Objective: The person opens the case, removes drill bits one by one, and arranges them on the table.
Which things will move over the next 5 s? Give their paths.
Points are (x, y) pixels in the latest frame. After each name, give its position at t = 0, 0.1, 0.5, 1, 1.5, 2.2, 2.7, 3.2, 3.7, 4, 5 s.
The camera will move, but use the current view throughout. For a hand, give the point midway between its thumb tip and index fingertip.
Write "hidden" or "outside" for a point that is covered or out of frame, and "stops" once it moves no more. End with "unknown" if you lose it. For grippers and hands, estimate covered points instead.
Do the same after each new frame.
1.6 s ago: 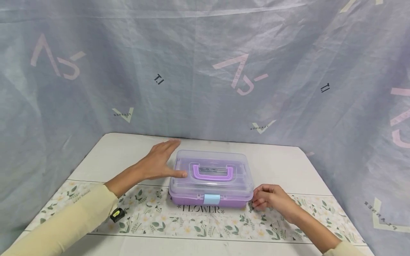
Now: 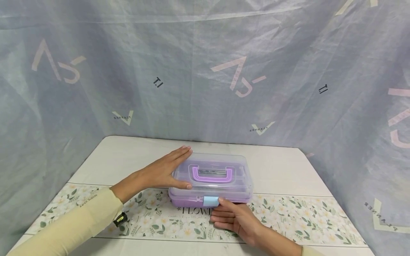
right hand: (218, 205) (217, 203) (215, 203) (213, 207) (216, 211) (250, 217) (256, 185) (249, 183) (249, 182) (249, 179) (251, 170)

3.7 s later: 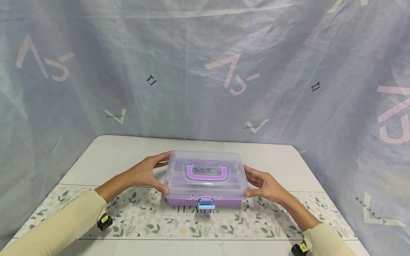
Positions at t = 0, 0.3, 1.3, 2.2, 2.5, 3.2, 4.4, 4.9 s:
left hand: (171, 170) (171, 167) (172, 151) (171, 168) (171, 169) (169, 168) (169, 172) (170, 172)
right hand: (243, 180) (244, 177) (245, 167) (245, 167) (247, 163) (243, 145) (238, 156) (239, 156)

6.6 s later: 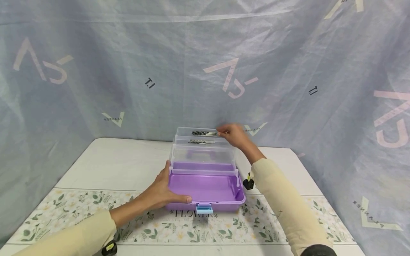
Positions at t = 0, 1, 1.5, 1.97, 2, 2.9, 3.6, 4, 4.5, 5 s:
black and silver drill bit: hidden (203, 134) (199, 135) (198, 134) (198, 134) (196, 130) (221, 130) (238, 134) (247, 146) (248, 155)
right hand: (217, 132) (212, 136) (207, 135) (208, 136) (208, 136) (210, 133) (236, 134) (252, 138) (260, 148) (260, 156)

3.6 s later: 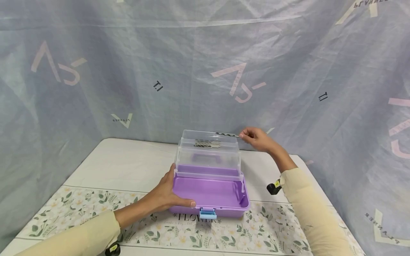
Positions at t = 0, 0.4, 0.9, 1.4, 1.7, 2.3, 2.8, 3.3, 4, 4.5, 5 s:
black and silver drill bit: (227, 134) (244, 138) (253, 151) (254, 160) (255, 162) (255, 159) stops
right hand: (242, 138) (259, 143) (267, 154) (266, 161) (266, 163) (266, 161) (266, 160) (257, 145) (228, 137) (222, 140) (221, 141)

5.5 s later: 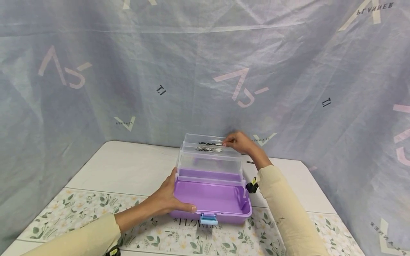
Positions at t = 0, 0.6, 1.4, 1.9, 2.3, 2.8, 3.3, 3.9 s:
black and silver drill bit: (211, 144) (213, 141) (224, 136) (240, 137) (255, 145) (260, 162) (259, 168) (258, 167)
right hand: (223, 145) (226, 143) (239, 139) (255, 141) (269, 149) (274, 164) (273, 169) (272, 170)

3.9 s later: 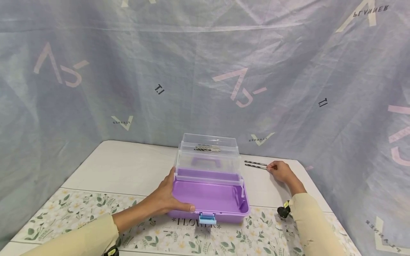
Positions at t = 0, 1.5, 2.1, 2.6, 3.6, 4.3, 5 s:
thin black and silver drill bit: hidden hidden (208, 146) (208, 146) (211, 144) (213, 137) (227, 142)
right hand: (269, 170) (237, 141) (219, 142) (217, 144) (220, 144) (224, 141) (240, 146)

